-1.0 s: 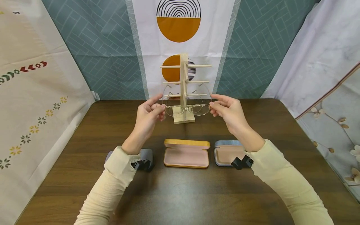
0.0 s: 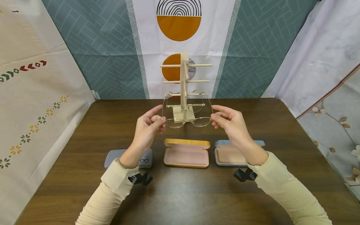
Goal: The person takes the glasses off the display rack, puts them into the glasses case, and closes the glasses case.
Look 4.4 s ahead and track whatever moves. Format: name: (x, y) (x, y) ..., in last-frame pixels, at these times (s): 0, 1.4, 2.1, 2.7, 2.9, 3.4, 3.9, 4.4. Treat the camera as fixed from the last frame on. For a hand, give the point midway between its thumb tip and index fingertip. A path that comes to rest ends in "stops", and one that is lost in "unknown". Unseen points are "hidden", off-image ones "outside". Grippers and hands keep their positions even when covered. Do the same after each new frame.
gold wire-frame glasses: (188, 120) (189, 130) (189, 131) stops
left hand: (162, 111) (165, 122) (168, 125) (169, 127) (169, 128) (169, 129) stops
right hand: (210, 111) (210, 120) stops

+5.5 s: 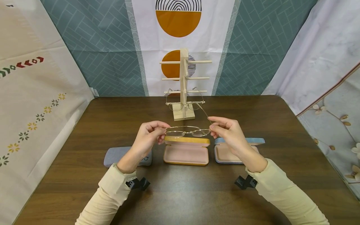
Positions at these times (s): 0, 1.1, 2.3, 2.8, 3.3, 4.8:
gold wire-frame glasses: (188, 132) (187, 132) (186, 133) (186, 133) (187, 132) (188, 143)
left hand: (165, 129) (165, 129) (165, 129) (166, 130) (165, 130) (166, 145)
right hand: (208, 122) (205, 123) (203, 128) (203, 128) (207, 129) (207, 142)

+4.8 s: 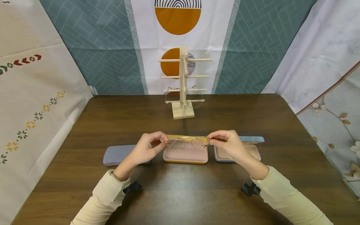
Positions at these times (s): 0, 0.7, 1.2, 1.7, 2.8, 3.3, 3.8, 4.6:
gold wire-frame glasses: (187, 142) (186, 148) (186, 150) (186, 151) (186, 152) (185, 155) stops
left hand: (165, 144) (164, 148) (165, 148) (167, 151) (167, 149) (163, 146) (166, 136) (165, 141)
right hand: (207, 141) (203, 148) (203, 151) (203, 153) (202, 153) (207, 148) (204, 143) (201, 139)

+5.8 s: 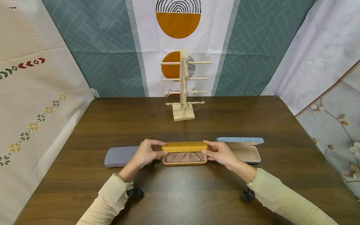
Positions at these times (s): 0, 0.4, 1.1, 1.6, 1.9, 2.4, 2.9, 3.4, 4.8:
left hand: (165, 150) (165, 151) (165, 154) (165, 156) (165, 153) (163, 143) (162, 128) (160, 114) (164, 99)
right hand: (202, 147) (202, 149) (201, 153) (202, 155) (203, 152) (204, 143) (206, 124) (204, 110) (201, 99)

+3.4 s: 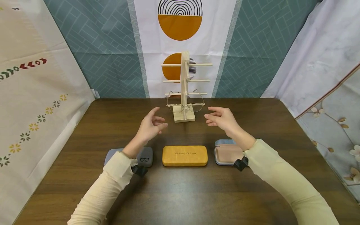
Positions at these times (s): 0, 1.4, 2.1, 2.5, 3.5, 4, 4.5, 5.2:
gold wire-frame glasses: (185, 105) (185, 105) (186, 105) (186, 105) (186, 110) (186, 114) (186, 118) (187, 125)
left hand: (161, 115) (165, 100) (167, 101) (166, 101) (165, 105) (165, 108) (163, 111) (164, 117)
right hand: (205, 112) (202, 101) (202, 101) (202, 101) (203, 106) (205, 110) (205, 113) (206, 119)

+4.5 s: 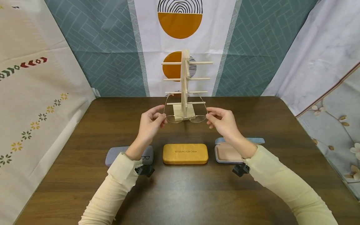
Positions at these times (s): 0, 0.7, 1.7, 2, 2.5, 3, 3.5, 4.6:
gold wire-frame glasses: (186, 117) (188, 123) (189, 133) (190, 135) (189, 136) stops
left hand: (163, 110) (164, 115) (166, 125) (167, 128) (168, 132) (167, 133) stops
right hand: (205, 112) (207, 118) (208, 127) (208, 128) stops

